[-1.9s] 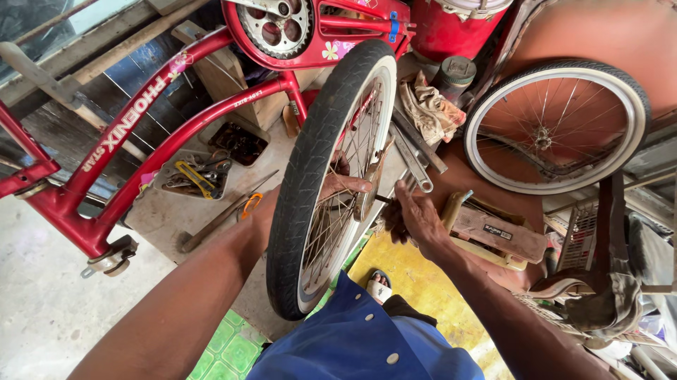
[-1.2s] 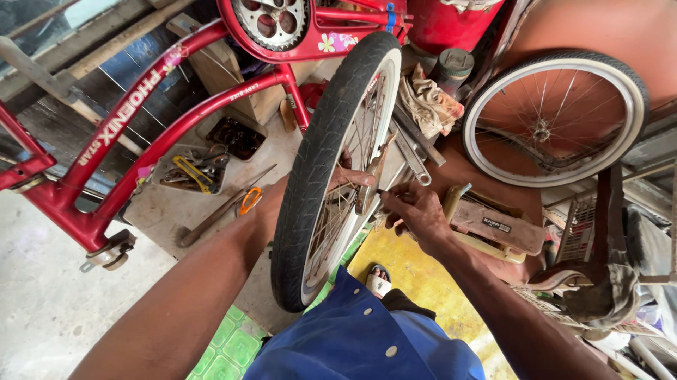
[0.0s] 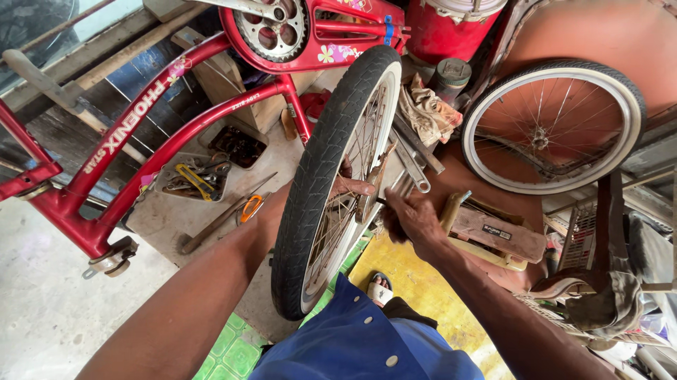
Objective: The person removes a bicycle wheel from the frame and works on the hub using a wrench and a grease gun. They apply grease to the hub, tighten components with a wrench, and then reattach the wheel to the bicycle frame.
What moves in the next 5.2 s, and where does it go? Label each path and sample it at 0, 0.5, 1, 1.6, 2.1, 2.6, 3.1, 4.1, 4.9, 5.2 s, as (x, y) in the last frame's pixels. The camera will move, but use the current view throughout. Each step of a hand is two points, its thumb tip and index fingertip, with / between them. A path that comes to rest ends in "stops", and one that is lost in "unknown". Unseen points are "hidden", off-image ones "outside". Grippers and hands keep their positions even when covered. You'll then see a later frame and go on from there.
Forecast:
whitewall bicycle wheel with drum brake: (337, 184) (345, 179) (359, 177) (360, 171) (368, 171) (363, 170) (369, 167) (377, 163) (375, 163) (371, 163)
left hand: (371, 192)/(351, 180) (377, 188)/(362, 173) (390, 183)/(372, 168) (394, 177)/(375, 164) (400, 175)/(382, 162) (397, 177)/(377, 166) (402, 171)/(382, 159) (409, 175)/(385, 167) (407, 174)/(384, 164) (402, 174)/(380, 164)
right hand: (387, 193)/(386, 215) (396, 193)/(394, 204) (413, 190)/(409, 206) (411, 186)/(410, 200) (418, 179)/(416, 204) (418, 184)/(417, 197) (421, 175)/(419, 197) (420, 178)/(420, 196) (419, 174)/(419, 193) (416, 176)/(416, 190)

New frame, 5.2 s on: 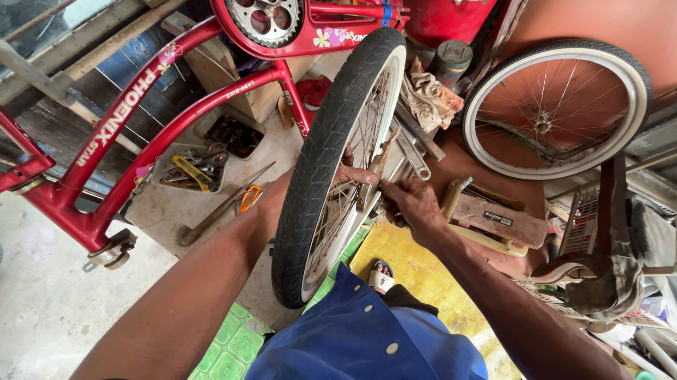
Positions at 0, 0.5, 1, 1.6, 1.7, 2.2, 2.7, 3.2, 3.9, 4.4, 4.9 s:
whitewall bicycle wheel with drum brake: (340, 169) (333, 169) (322, 182) (302, 188) (301, 185) (288, 186) (280, 178) (266, 183) (260, 183) (278, 174) (286, 180)
left hand: (372, 181)/(350, 169) (366, 182)/(344, 164) (347, 201)/(335, 175) (321, 208)/(323, 185) (323, 199)/(324, 191) (292, 209)/(322, 207) (307, 205)/(318, 196) (260, 209)/(289, 201) (286, 215)/(301, 208) (312, 193)/(312, 180) (317, 202)/(324, 183)
right hand: (386, 182)/(387, 197) (384, 181)/(380, 209) (366, 203)/(364, 212) (359, 199)/(357, 207) (356, 202)/(358, 201) (347, 199)/(349, 205) (350, 191)/(338, 209) (339, 185)/(329, 208) (330, 198)/(338, 202) (339, 193)/(342, 206) (348, 196)/(342, 214)

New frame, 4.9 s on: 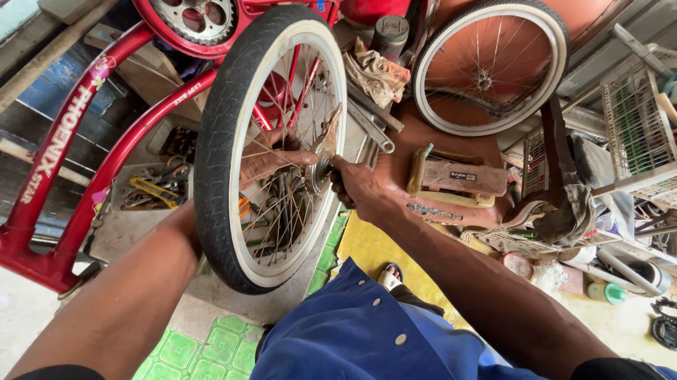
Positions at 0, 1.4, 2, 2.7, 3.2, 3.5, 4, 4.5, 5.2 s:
left hand: (309, 162)/(310, 148) (320, 161)/(285, 115) (317, 160)/(286, 114) (312, 164)/(284, 121) (318, 163)/(284, 115) (311, 160)/(290, 118) (313, 163)/(292, 116) (313, 161)/(290, 115) (318, 161)/(294, 123)

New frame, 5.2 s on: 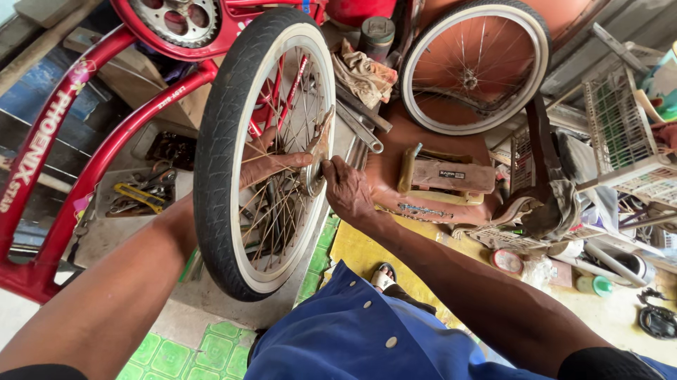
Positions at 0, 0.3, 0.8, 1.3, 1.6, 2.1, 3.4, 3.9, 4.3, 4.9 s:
whitewall bicycle wheel with drum brake: (266, 153) (268, 153) (272, 154) (271, 154) (272, 155) (273, 152) (269, 155) (291, 164) (377, 204) (437, 209)
left hand: (304, 166)/(279, 127) (311, 168)/(281, 129) (314, 168)/(278, 122) (297, 186)/(312, 164) (312, 172)/(274, 132) (312, 169)/(273, 129) (297, 178)/(313, 153) (359, 149)/(349, 168) (440, 176)/(438, 198) (499, 159)/(507, 181)
right hand: (326, 160)/(327, 177) (331, 170)/(331, 171) (333, 167)/(338, 181) (328, 163)/(327, 170) (336, 164)/(326, 188) (331, 164)/(331, 180) (340, 167)/(335, 177) (399, 209)/(400, 195) (542, 250)/(536, 240) (579, 253)/(556, 256)

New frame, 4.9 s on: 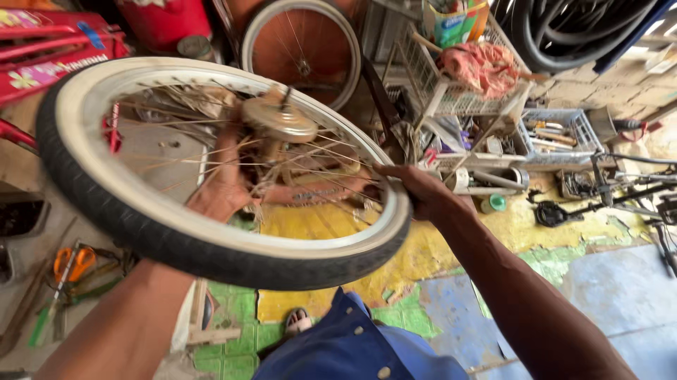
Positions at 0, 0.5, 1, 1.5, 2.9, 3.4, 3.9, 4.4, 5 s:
whitewall bicycle wheel with drum brake: (225, 171) (274, 95) (296, 111) (274, 165) (393, 203) (359, 281) (310, 359) (207, 345) (208, 299)
left hand: (223, 105)/(266, 125) (223, 83)/(274, 148) (230, 102)/(277, 141) (273, 152)/(289, 162) (396, 180)/(399, 182) (354, 247)/(369, 245) (286, 315)/(294, 302) (203, 293)/(214, 282) (182, 262)/(199, 252)
right hand: (378, 168)/(372, 178) (387, 168)/(376, 177) (385, 194)/(365, 215) (390, 219)/(375, 224) (517, 199)/(504, 208) (442, 197)/(441, 209) (376, 223)/(384, 235) (336, 179)/(337, 176) (328, 171)/(313, 149)

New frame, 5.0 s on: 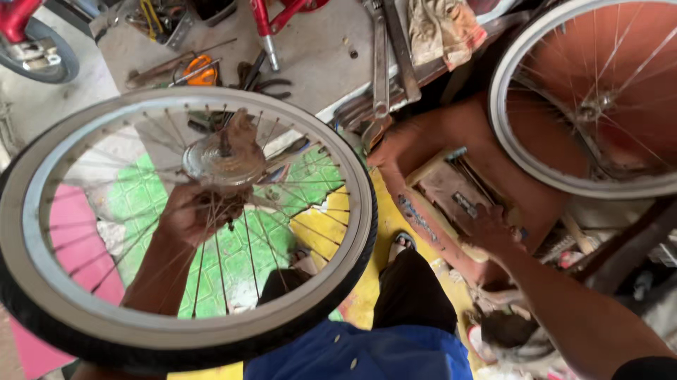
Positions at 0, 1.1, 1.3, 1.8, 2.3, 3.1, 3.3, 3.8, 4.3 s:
whitewall bicycle wheel with drum brake: (186, 227) (208, 224) (206, 225) (224, 219) (281, 198) (276, 212) (276, 214) (268, 216) (265, 218)
plastic toolbox with pink lid: (461, 202) (486, 186) (479, 189) stops
left hand: (209, 175)/(240, 178) (209, 177)/(232, 170) (211, 184)/(228, 176) (254, 175)/(267, 177) (316, 171)/(324, 175) (310, 185)/(323, 182) (313, 188)/(325, 184) (307, 191)/(320, 187) (308, 195)/(320, 192)
right hand: (453, 236)/(477, 198) (503, 187)/(534, 139) (496, 189)/(519, 146) (475, 199)/(470, 197) (436, 200)/(442, 205) (422, 196)/(433, 203) (420, 198)/(432, 204) (419, 193)/(433, 196) (444, 179)/(455, 179)

